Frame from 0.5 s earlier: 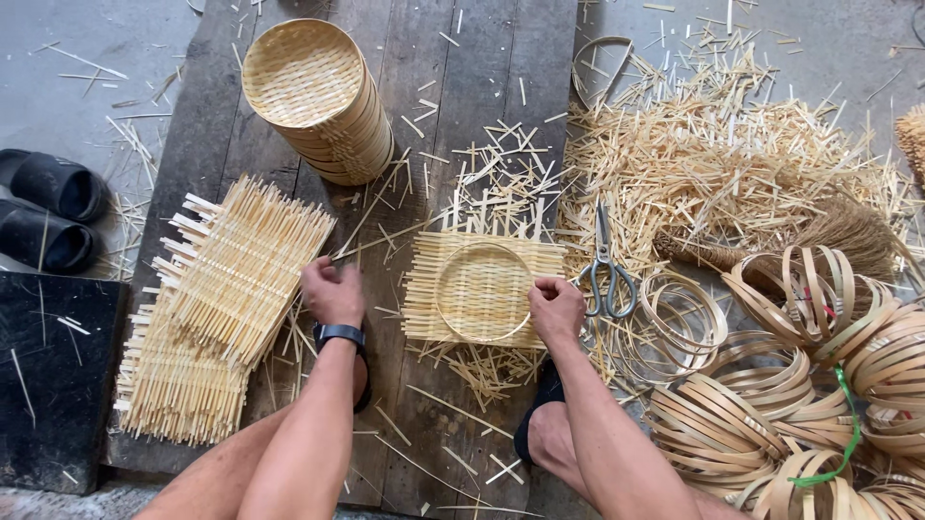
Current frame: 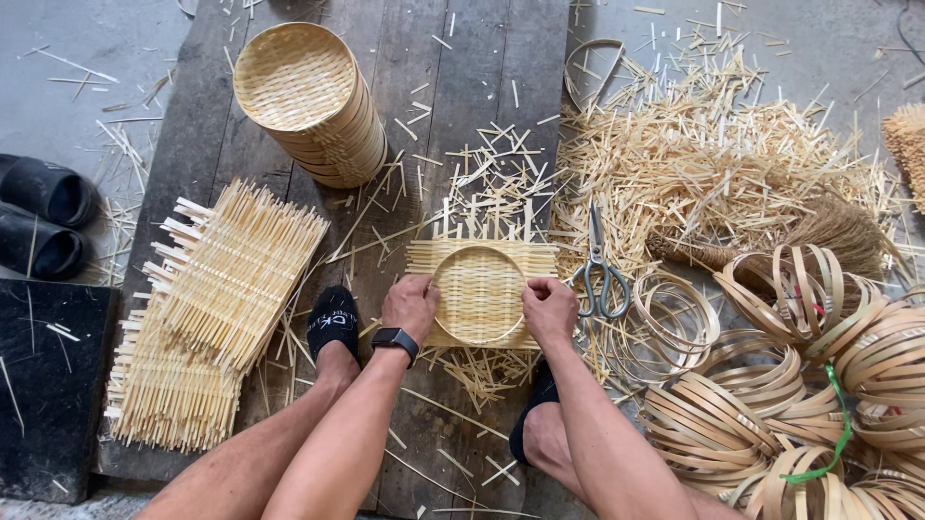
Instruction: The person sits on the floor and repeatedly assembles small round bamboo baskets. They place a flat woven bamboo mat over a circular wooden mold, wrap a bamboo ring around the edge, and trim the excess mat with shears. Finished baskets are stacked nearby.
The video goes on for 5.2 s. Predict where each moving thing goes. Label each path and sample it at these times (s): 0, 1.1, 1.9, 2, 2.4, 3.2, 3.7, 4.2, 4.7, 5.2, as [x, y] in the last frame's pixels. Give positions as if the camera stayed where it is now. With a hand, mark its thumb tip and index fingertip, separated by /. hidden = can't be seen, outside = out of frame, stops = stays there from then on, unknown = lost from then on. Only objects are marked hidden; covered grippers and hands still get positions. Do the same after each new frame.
woven bamboo mat: [480, 293] [480, 292] [479, 297] [485, 291] [490, 290] [482, 296] [475, 300] [482, 304] [498, 274] [487, 298]
left hand: [435, 285]/[429, 272] [436, 288]/[428, 283] [432, 280]/[427, 270] [454, 263]/[450, 253] [475, 245]/[476, 246] [477, 245]/[473, 252] [436, 246]/[422, 240] [446, 267]/[435, 275] [475, 296]/[496, 285] [509, 327]/[470, 272]
right hand: [527, 290]/[529, 285] [527, 288]/[530, 285] [523, 285]/[528, 288] [503, 307]/[502, 326] [468, 333]/[467, 352] [493, 248]/[491, 257] [454, 245]/[465, 253] [477, 238]/[485, 239] [635, 303]/[642, 300] [581, 314]/[605, 294]

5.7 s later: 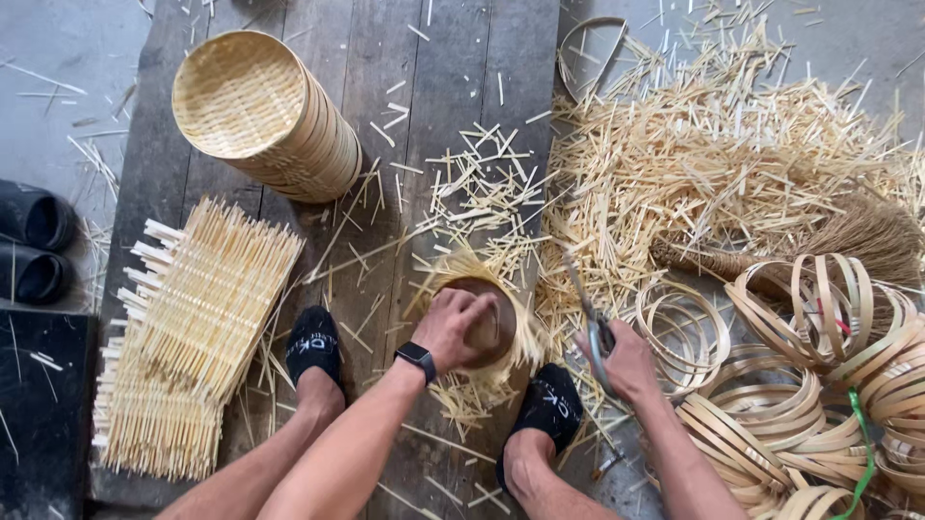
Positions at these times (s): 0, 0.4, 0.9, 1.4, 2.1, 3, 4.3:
metal shears: [593, 321] [545, 318] stops
left hand: [478, 353]/[494, 296] [505, 346]/[467, 292] [491, 357]/[483, 290] [482, 360]/[488, 295] [477, 354]/[485, 291] [487, 351]/[483, 302] [474, 351]/[463, 282]
right hand: [578, 340]/[605, 351] [553, 342]/[584, 330] [575, 317]/[587, 319] [578, 315]/[583, 319] [558, 323]/[584, 311] [561, 321]/[584, 317] [566, 306]/[574, 308]

